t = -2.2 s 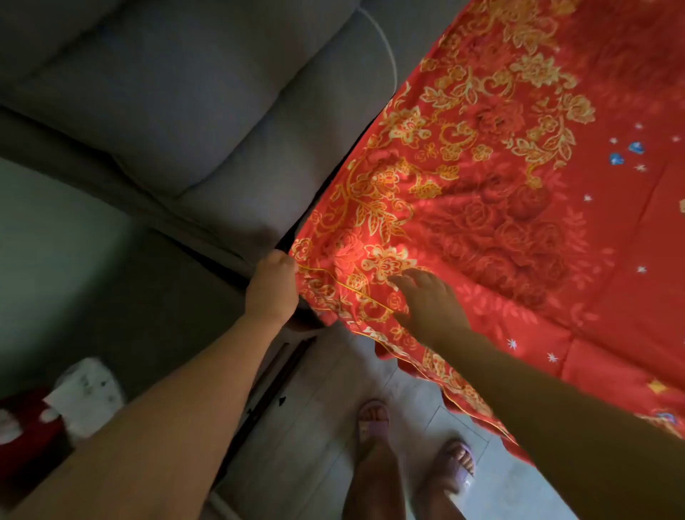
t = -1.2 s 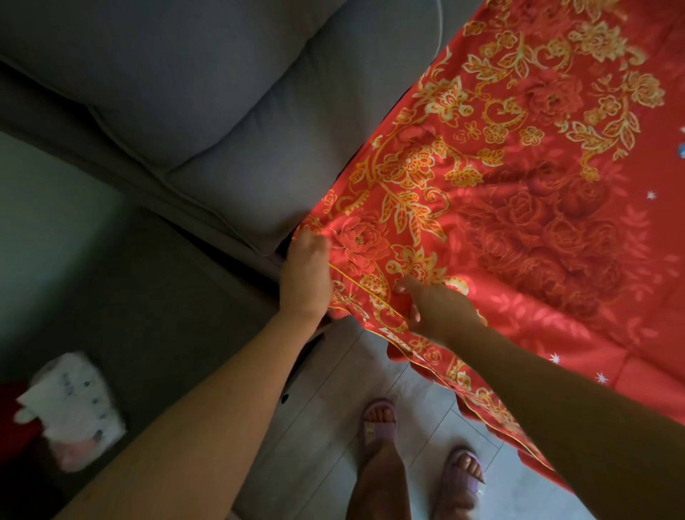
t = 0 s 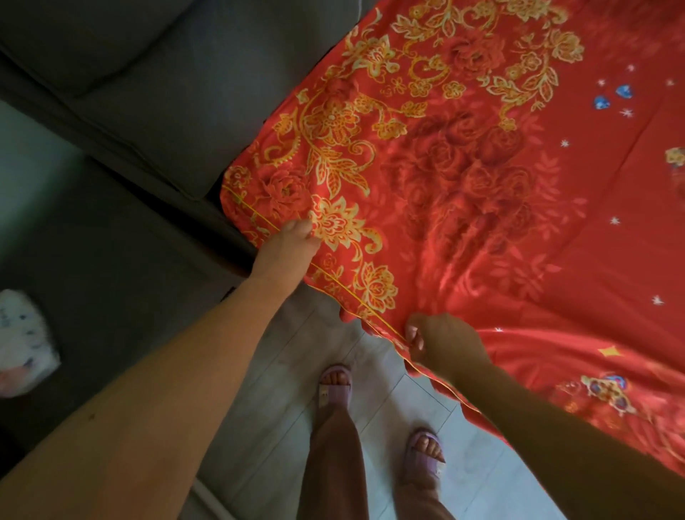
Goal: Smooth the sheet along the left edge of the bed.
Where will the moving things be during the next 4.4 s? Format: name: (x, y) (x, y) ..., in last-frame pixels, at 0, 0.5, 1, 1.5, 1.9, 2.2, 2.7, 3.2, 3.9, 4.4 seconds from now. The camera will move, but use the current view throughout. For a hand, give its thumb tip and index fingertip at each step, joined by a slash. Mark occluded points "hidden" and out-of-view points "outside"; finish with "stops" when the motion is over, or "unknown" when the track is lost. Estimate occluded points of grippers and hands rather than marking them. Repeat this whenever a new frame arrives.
red floral bed sheet: (492, 193) (584, 233) (618, 270) (661, 313) outside outside outside outside outside outside
left hand: (312, 249)/(310, 242) (433, 347)/(436, 330) (500, 391)/(503, 390) (505, 399)/(509, 401) outside outside outside outside outside outside
right hand: (415, 347)/(410, 338) (559, 434)/(563, 419) (627, 501)/(628, 485) outside outside outside outside outside outside outside

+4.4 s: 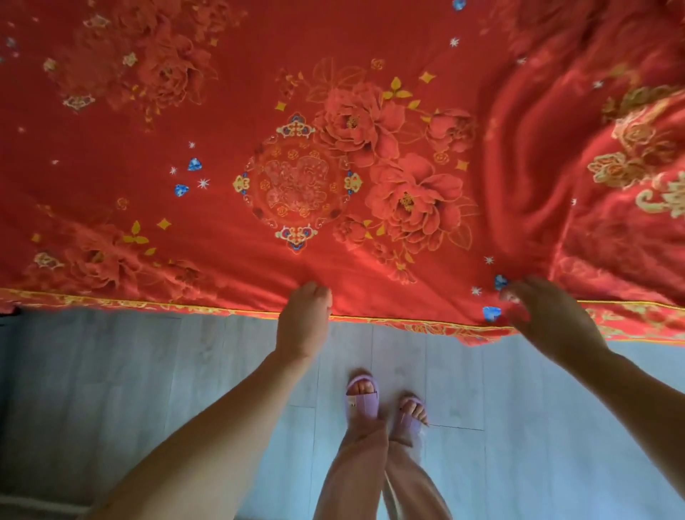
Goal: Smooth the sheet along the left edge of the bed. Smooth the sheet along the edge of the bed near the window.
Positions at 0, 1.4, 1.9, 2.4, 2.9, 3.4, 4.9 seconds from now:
red floral bed sheet: (348, 161) (676, 131) outside outside outside outside outside
left hand: (317, 312)/(323, 315) outside outside outside outside outside outside
right hand: (512, 319)/(507, 305) outside outside outside outside outside outside

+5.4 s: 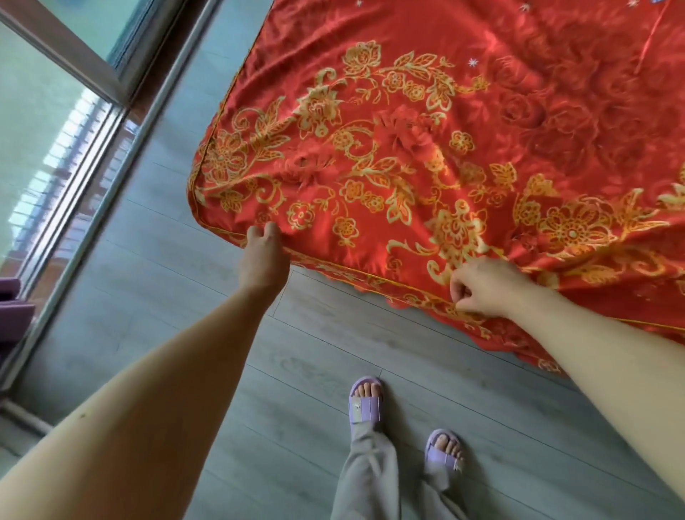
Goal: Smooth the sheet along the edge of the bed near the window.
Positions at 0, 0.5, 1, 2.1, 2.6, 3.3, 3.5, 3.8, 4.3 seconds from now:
red floral bed sheet: (471, 155) (429, 129) (397, 103) (378, 82) (383, 80) (462, 107) (533, 135) (641, 177) outside
left hand: (277, 252)/(274, 236) (218, 209)/(221, 206) (204, 155)/(196, 151) (248, 61)/(242, 62) (232, 43)/(237, 44) (357, 160)/(375, 132) (446, 222)/(453, 208) (596, 333)/(588, 311) (610, 355)/(601, 348)
right hand: (460, 304)/(455, 305) (373, 239)/(372, 233) (335, 149)/(334, 118) (347, 69)/(356, 50) (348, 40)/(349, 45) (440, 186)/(433, 164) (561, 271)/(561, 249) outside outside

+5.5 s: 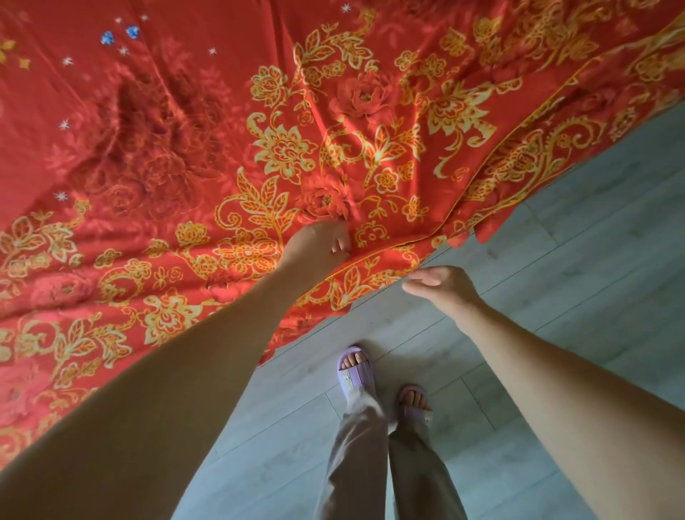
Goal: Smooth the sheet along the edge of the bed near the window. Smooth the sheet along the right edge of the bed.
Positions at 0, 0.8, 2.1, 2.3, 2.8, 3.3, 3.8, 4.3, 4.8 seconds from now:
red floral bed sheet: (268, 155) (254, 182) (485, 9) outside outside outside outside outside outside
left hand: (341, 253)/(345, 250) (286, 298)/(287, 289) (554, 100)/(550, 104) (594, 112)/(591, 116) (677, 7)/(673, 8) outside outside outside outside
right hand: (403, 287)/(407, 283) (420, 259)/(420, 281) (637, 91)/(635, 91) outside/(682, 108) outside outside outside outside outside

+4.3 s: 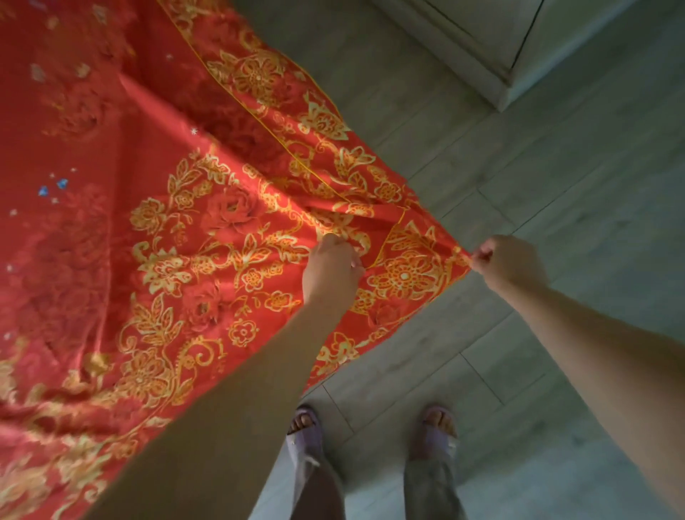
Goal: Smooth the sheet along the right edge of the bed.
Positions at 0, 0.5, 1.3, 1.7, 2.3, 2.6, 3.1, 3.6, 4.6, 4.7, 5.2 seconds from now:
red floral bed sheet: (171, 231) (130, 240) (137, 219) (166, 206) (215, 240) (218, 243) (232, 232) (234, 218) (224, 181) (220, 181) (213, 161)
left hand: (359, 265)/(358, 266) (314, 230)/(318, 227) (254, 247)/(256, 236) (312, 327)/(299, 331) (384, 335)/(392, 327) (402, 331)/(408, 324) (410, 291)/(411, 283) (434, 282)/(435, 266) (319, 243)/(290, 263) (346, 185)/(314, 194) (314, 158)/(301, 167)
right hand: (473, 258)/(474, 260) (382, 202)/(374, 186) (269, 222)/(266, 233) (335, 236)/(323, 251) (371, 293)/(370, 288) (386, 304)/(386, 298) (394, 276)/(381, 276) (415, 213)/(411, 216) (332, 129)/(321, 134) (342, 108)/(320, 120) (331, 98)/(323, 96)

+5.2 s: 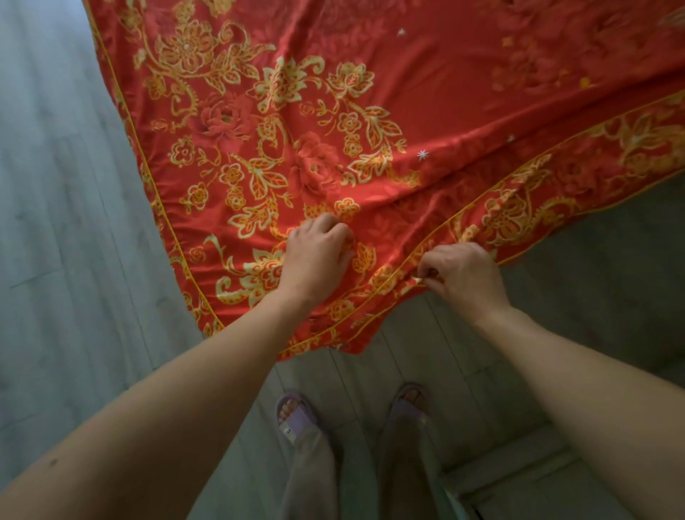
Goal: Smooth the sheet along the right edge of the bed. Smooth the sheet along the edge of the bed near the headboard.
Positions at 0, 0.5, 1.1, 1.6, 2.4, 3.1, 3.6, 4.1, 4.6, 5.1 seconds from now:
red floral bed sheet: (364, 134) (378, 132) (476, 55) outside outside outside outside outside (670, 1) outside
left hand: (350, 250)/(348, 234) (349, 183)/(333, 150) (501, 154)/(500, 153) (596, 113)/(598, 107) (664, 108)/(634, 78) (672, 112)/(656, 88) (639, 200)/(663, 199) (672, 161)/(671, 161) (663, 179)/(662, 184) outside
right hand: (425, 287)/(425, 277) (497, 224)/(490, 209) (601, 203)/(601, 179) (670, 138)/(665, 120) outside outside outside outside outside outside

